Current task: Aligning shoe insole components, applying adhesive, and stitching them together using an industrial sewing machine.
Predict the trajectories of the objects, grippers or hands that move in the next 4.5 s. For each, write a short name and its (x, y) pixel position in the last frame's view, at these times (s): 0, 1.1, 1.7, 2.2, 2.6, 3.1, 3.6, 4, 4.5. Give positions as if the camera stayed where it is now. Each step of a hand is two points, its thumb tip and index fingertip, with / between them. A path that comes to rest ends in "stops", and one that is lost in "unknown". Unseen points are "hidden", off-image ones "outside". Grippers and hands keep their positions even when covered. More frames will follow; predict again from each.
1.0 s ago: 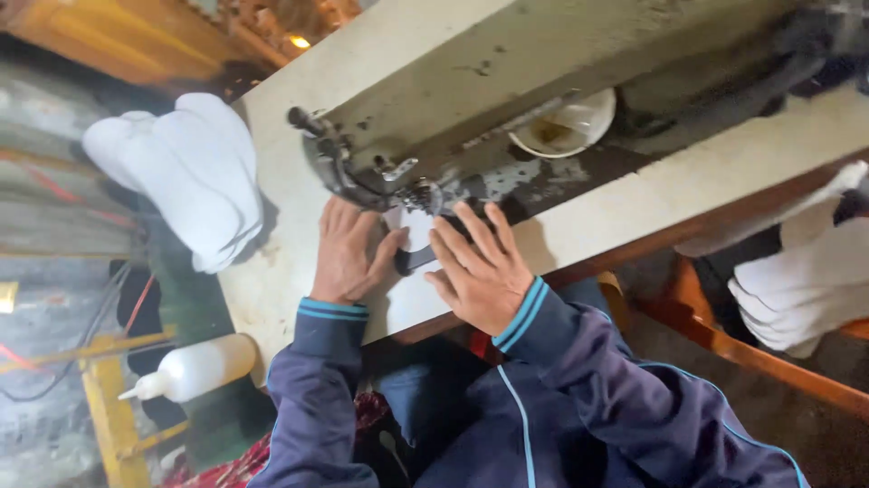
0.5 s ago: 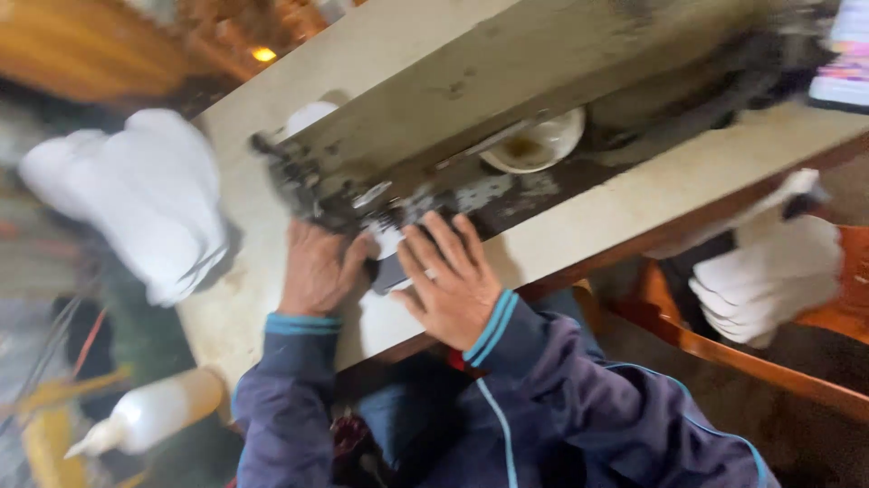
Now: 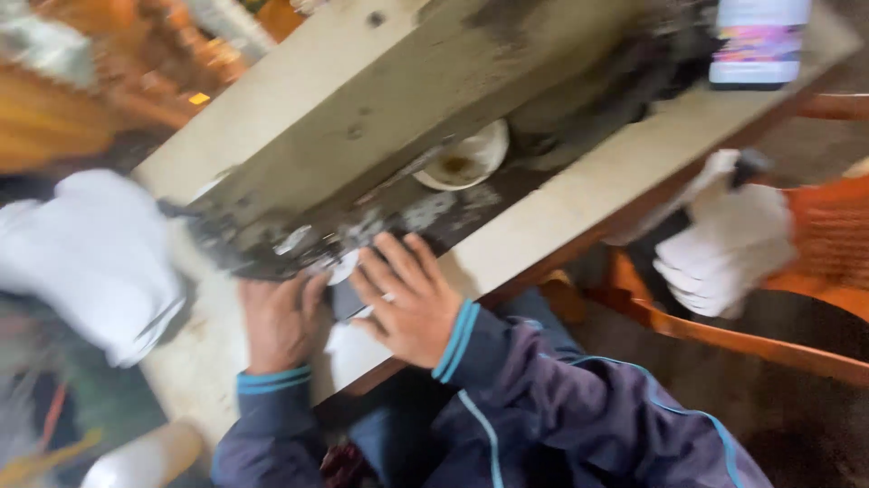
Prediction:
white shoe insole: (342, 267) (345, 290) (357, 297) (353, 292) (350, 293) (348, 290) (344, 284) stops
left hand: (330, 274)/(314, 272) (393, 349)/(373, 314) (391, 362)/(374, 328) (409, 370)/(371, 324) (395, 366)/(359, 320) (379, 358)/(347, 314) (367, 349)/(338, 307) (359, 341)/(331, 300) (353, 331)/(327, 294)
right hand: (347, 320)/(352, 273) (366, 297)/(363, 267) (382, 306)/(371, 276) (383, 306)/(373, 279) (383, 306)/(373, 282) (382, 303)/(370, 282) (381, 302)/(371, 284) (381, 306)/(370, 285) (370, 297)/(368, 283)

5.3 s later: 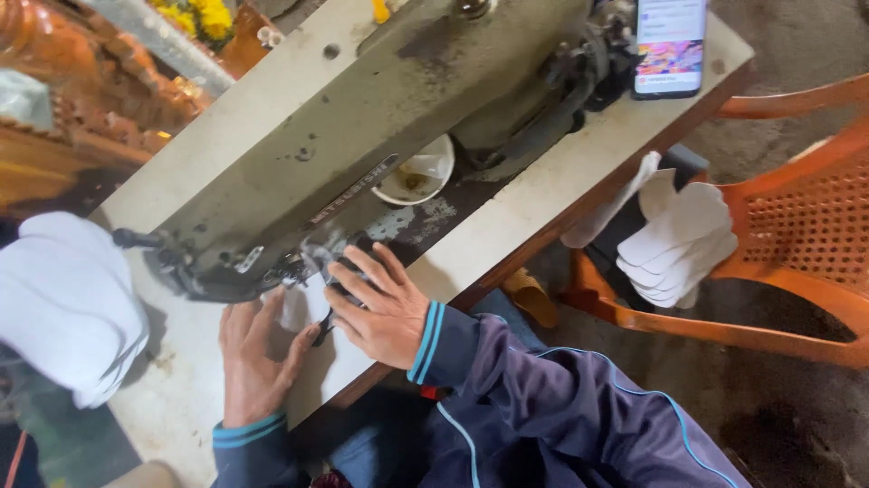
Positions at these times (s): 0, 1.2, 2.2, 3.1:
white shoe insole: (307, 298) (290, 293) (221, 312) (255, 347)
left hand: (315, 326)/(285, 290) (305, 310)/(280, 285) (316, 330)/(278, 301) (311, 382)/(273, 359)
right hand: (335, 314)/(326, 291) (313, 334)/(314, 298) (305, 344)/(306, 303) (303, 350)/(303, 314)

